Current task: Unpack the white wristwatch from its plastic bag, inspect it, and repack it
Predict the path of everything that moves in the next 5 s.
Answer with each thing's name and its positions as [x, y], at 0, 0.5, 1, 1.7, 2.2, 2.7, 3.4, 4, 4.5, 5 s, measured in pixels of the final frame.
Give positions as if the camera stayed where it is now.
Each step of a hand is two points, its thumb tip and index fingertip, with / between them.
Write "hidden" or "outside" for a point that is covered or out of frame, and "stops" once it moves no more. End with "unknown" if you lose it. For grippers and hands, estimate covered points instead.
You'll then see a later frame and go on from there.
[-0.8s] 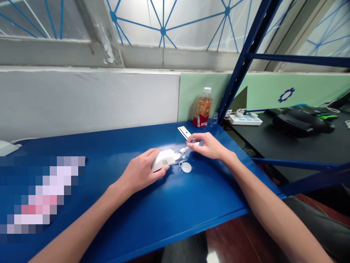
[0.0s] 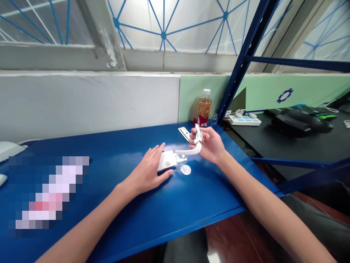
white wristwatch: [197, 142] [169, 145] [170, 147] [170, 150] [170, 150] [170, 152] [168, 145] [171, 151] stops
clear plastic bag with white card and round tag: [169, 160] [155, 161] stops
left hand: [171, 169]/[166, 146] [177, 160]/[187, 166] [173, 156]/[184, 163] [174, 159]/[184, 167] [174, 160]/[184, 168] [176, 161]/[186, 166] [169, 151]/[180, 155] [178, 160]/[185, 165] [178, 161]/[185, 165] [174, 157]/[183, 164]
right hand: [198, 127]/[194, 133] [166, 131]/[159, 132] [170, 137]/[157, 136] [172, 132]/[153, 141] [169, 135]/[152, 143] [169, 136]/[153, 144] [170, 134]/[154, 132] [168, 136]/[155, 138] [179, 123]/[155, 135] [181, 122]/[156, 133]

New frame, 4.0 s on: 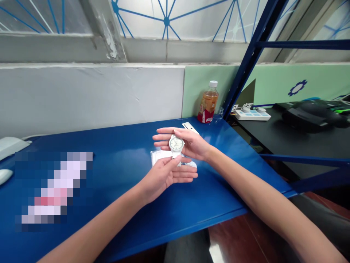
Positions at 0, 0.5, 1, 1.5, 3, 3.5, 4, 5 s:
white wristwatch: [176, 145] [176, 146] [175, 143] [175, 147] [173, 149] [179, 145] [176, 144] [188, 141]
clear plastic bag with white card and round tag: [161, 156] [161, 156] [161, 156] [161, 156] [161, 156] [161, 156] [161, 156] [172, 157]
left hand: [184, 155]/[191, 161] [184, 156]/[191, 161] [179, 152]/[189, 160] [182, 155]/[191, 164] [180, 158]/[177, 148] [185, 153]/[192, 160] [180, 150]/[188, 157] [173, 166]/[169, 146]
right hand: [173, 130]/[159, 131] [184, 116]/[159, 129] [187, 115]/[160, 127] [186, 114]/[158, 129] [171, 134]/[166, 120] [179, 120]/[161, 124] [194, 107]/[164, 120] [192, 135]/[191, 138]

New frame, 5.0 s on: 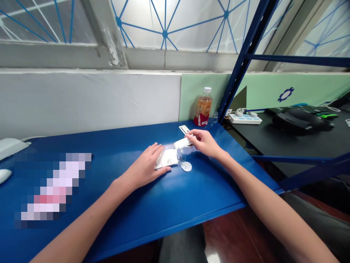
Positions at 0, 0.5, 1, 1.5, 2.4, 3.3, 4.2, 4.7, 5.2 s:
white wristwatch: [184, 142] [180, 148] [181, 151] hidden hidden hidden [178, 149] [174, 158] [174, 158]
clear plastic bag with white card and round tag: [168, 158] [168, 154] [169, 154] [170, 154] [170, 155] [170, 155] [176, 154] [175, 163] [175, 162]
left hand: [170, 167]/[166, 147] [168, 160]/[166, 146] [168, 161]/[168, 149] [168, 162]/[167, 148] [168, 163]/[168, 149] [168, 162]/[167, 149] [156, 146]/[164, 138] [174, 177]/[172, 149] [173, 178]/[173, 150]
right hand: [188, 137]/[187, 140] [183, 143]/[183, 146] [189, 145]/[183, 144] [186, 155]/[172, 143] [178, 159]/[171, 153] [184, 147]/[175, 143] [184, 141]/[181, 140] [179, 152]/[175, 147] [183, 177]/[174, 147]

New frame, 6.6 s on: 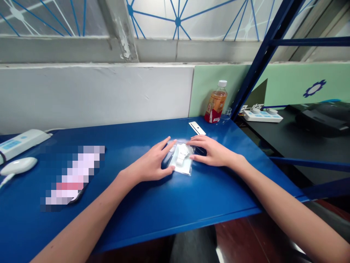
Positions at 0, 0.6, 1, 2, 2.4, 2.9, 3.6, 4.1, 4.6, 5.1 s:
left hand: [174, 166]/[176, 142] [177, 168]/[173, 147] [175, 166]/[171, 145] [177, 165]/[172, 147] [178, 166]/[172, 147] [177, 163]/[179, 147] [175, 151]/[181, 148] [179, 167]/[177, 143] [177, 169]/[173, 144] [185, 163]/[179, 143]
right hand: [191, 160]/[184, 145] [194, 161]/[186, 143] [194, 161]/[187, 143] [195, 163]/[188, 142] [195, 163]/[188, 143] [195, 165]/[187, 142] [194, 145]/[190, 145] [191, 145]/[189, 144] [193, 167]/[184, 144] [189, 167]/[183, 149]

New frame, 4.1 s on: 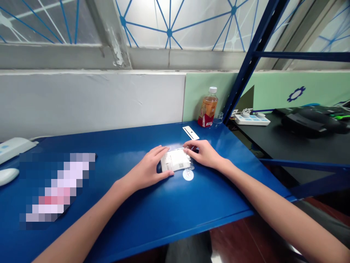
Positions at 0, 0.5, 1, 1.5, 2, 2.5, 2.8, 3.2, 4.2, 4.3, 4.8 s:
white wristwatch: hidden hidden hidden hidden hidden hidden hidden hidden [187, 155] [187, 155] [195, 150]
right hand: [185, 150]/[182, 149] [187, 172]/[178, 149] [183, 173]/[177, 154] [178, 164]/[176, 157] [183, 158]/[176, 155] [184, 158]/[173, 161] [186, 157]/[174, 157] [190, 157]/[186, 156] [195, 158]/[191, 152] [193, 161]/[188, 151] [194, 156]/[191, 151]

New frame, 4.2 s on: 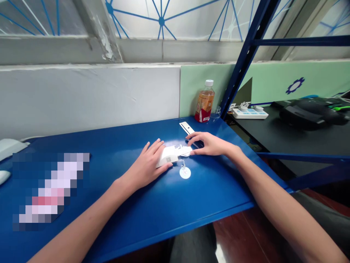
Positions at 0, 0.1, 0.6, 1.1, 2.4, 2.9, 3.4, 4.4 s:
white wristwatch: [184, 151] [184, 151] [191, 146] [202, 135] [173, 140] [173, 140] [174, 138] [176, 144]
clear plastic bag with white card and round tag: [168, 156] [168, 156] [169, 155] [170, 157] [154, 153] stops
left hand: [172, 165]/[169, 148] [172, 164]/[168, 147] [172, 165]/[166, 148] [173, 167]/[167, 146] [175, 144]/[187, 148] [176, 147]/[187, 151] [180, 144]/[184, 149] [182, 152]/[191, 154]
right hand: [192, 154]/[188, 149] [190, 157]/[184, 147] [190, 153]/[187, 148] [205, 117]/[201, 129] [171, 124]/[160, 123] [175, 124]/[158, 127] [174, 121]/[166, 122] [177, 120]/[159, 129]

